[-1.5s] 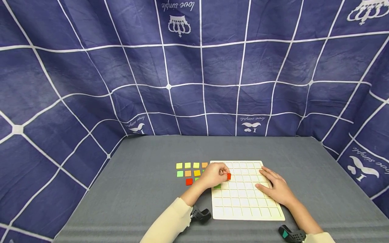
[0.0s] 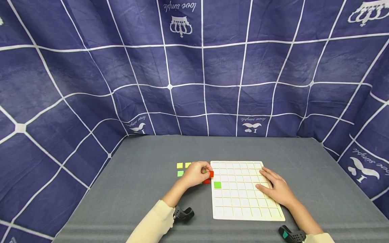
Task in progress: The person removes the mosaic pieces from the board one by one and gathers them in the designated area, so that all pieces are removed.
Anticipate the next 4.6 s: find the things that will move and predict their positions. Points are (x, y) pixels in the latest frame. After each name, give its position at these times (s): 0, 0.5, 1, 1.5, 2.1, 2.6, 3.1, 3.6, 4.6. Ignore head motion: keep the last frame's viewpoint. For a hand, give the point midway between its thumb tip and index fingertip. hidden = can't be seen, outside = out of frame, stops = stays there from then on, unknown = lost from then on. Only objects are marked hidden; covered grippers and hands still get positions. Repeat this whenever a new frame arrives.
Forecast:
red square mosaic tile: (211, 174) (203, 174) (195, 174) (190, 175) (182, 178) (180, 182) stops
left hand: (209, 175) (201, 174) (193, 174) (187, 174) (179, 178) (177, 181) (177, 181) (185, 180) (203, 181)

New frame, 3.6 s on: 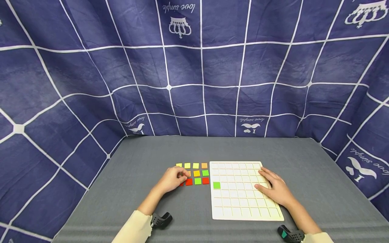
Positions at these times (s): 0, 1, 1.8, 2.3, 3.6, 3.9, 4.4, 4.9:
green square mosaic tile: (216, 185) (216, 185) (216, 185) (216, 184) (218, 185) (217, 184) (208, 183) (205, 185)
left hand: (185, 180) (202, 182) (212, 182) (217, 187) (217, 185) (216, 183) (207, 182) (204, 184)

